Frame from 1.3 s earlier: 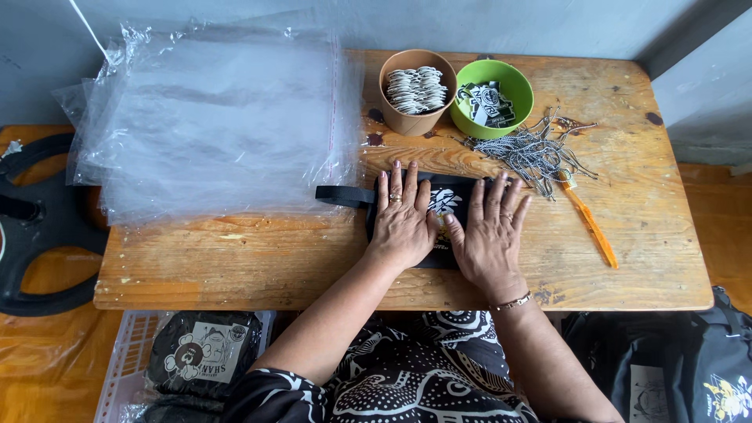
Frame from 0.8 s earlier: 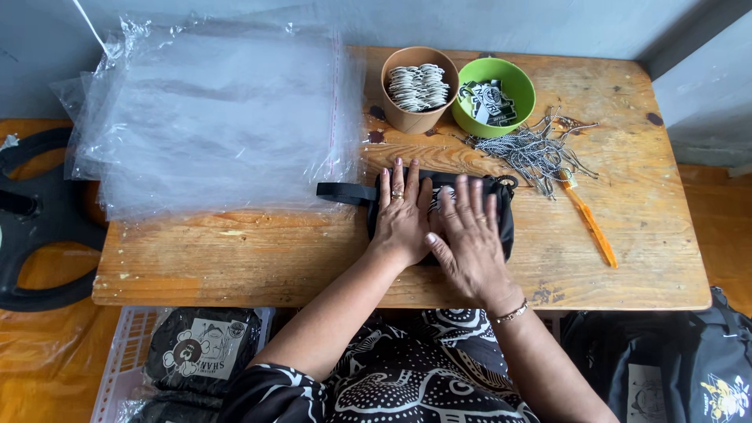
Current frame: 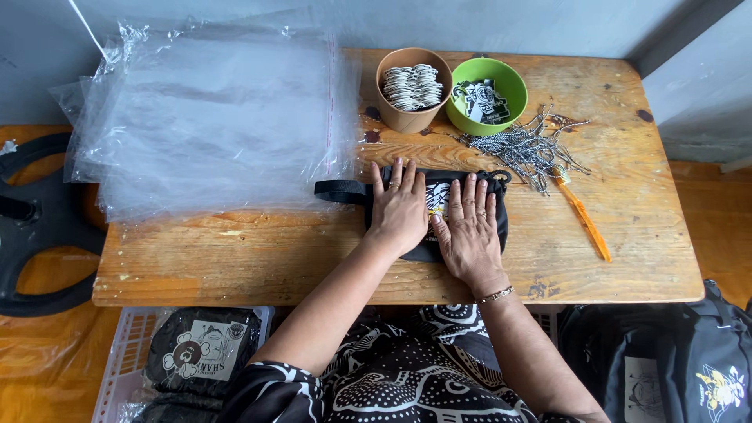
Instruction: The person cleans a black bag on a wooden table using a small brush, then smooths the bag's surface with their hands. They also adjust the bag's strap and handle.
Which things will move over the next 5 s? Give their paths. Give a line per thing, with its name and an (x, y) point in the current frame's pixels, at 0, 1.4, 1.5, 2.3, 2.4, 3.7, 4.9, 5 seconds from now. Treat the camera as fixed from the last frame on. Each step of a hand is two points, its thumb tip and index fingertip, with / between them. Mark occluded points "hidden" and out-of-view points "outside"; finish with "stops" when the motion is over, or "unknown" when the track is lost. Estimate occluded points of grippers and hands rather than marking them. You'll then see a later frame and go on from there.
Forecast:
black pouch with wrist strap: (436, 216) (434, 217) (435, 217) (432, 218) (432, 218) (418, 217) stops
left hand: (425, 204)/(421, 175) (463, 195)/(446, 166) (455, 205)/(439, 174) (443, 214)/(435, 175) (445, 213)/(434, 173) (453, 205)/(441, 163) (451, 177)/(448, 172) (451, 178)/(448, 171)
right hand: (431, 220)/(454, 185) (426, 231)/(449, 184) (432, 230)/(449, 183) (430, 212)/(452, 177) (441, 202)/(474, 171) (463, 181)/(459, 170) (457, 188)/(467, 176) (455, 188)/(466, 176)

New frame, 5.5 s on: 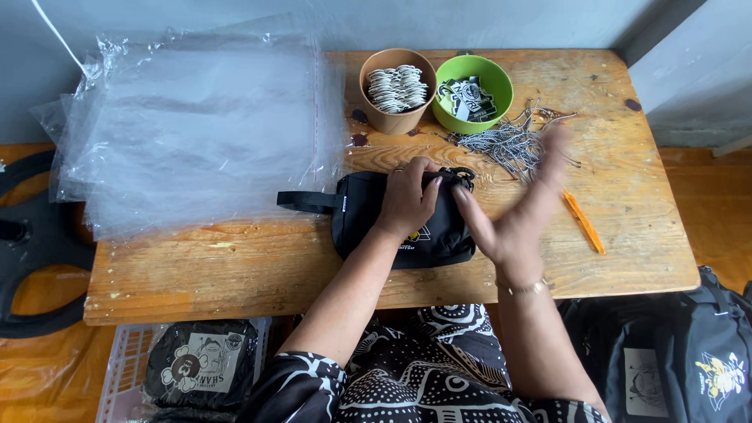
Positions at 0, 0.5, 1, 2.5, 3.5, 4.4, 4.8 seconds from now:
left hand: (440, 179)/(435, 168) (440, 178)/(446, 172) (446, 175)/(453, 167) (451, 187)/(442, 185) (453, 196)/(452, 183) (445, 177)/(443, 183) (448, 183)/(442, 186)
right hand: (452, 188)/(558, 132) (463, 170)/(505, 146) (449, 186)/(457, 173) (449, 167)/(457, 165) (451, 170)/(454, 167) (452, 192)/(457, 169) (454, 193)/(462, 172)

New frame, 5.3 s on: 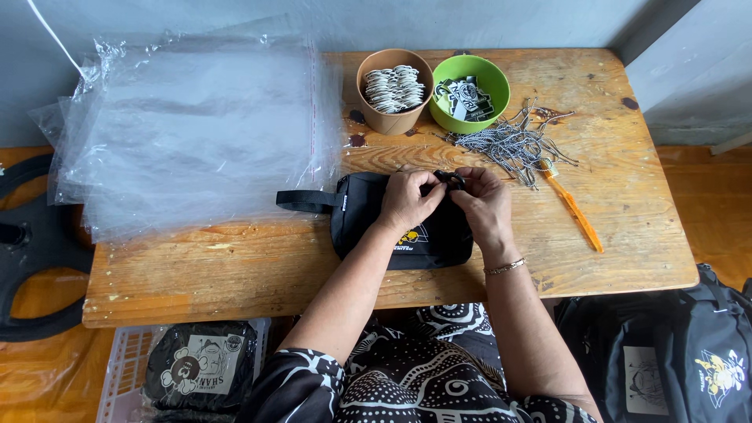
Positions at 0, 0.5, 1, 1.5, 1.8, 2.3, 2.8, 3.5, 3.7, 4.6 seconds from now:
small metal ball chain: hidden hidden hidden hidden hidden hidden hidden (480, 143) (495, 137) (453, 175)
right hand: (450, 194)/(456, 171) (447, 191)/(453, 168) (454, 195)/(455, 179) (431, 217)/(449, 182) (429, 222)/(452, 185) (451, 201)/(460, 179) (467, 150)/(464, 143) (481, 144)/(489, 148) (497, 138)/(505, 147) (462, 178)/(457, 170)

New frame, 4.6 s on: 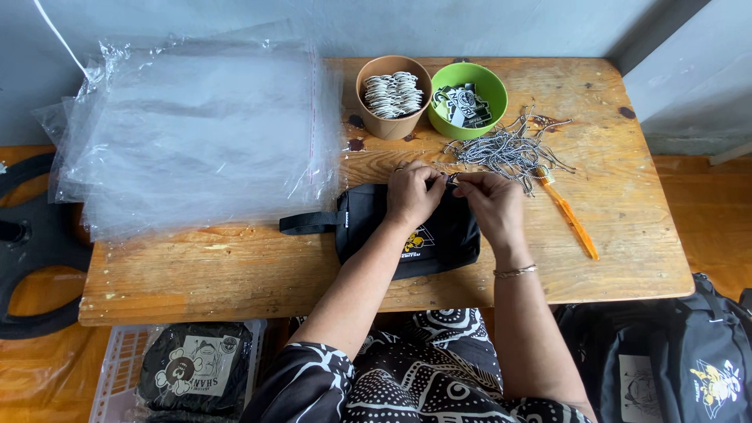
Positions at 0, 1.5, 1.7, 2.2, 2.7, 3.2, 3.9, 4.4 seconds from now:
right hand: (459, 184)/(455, 176) (448, 183)/(450, 179) (447, 186)/(450, 181) (449, 183)/(451, 176) stops

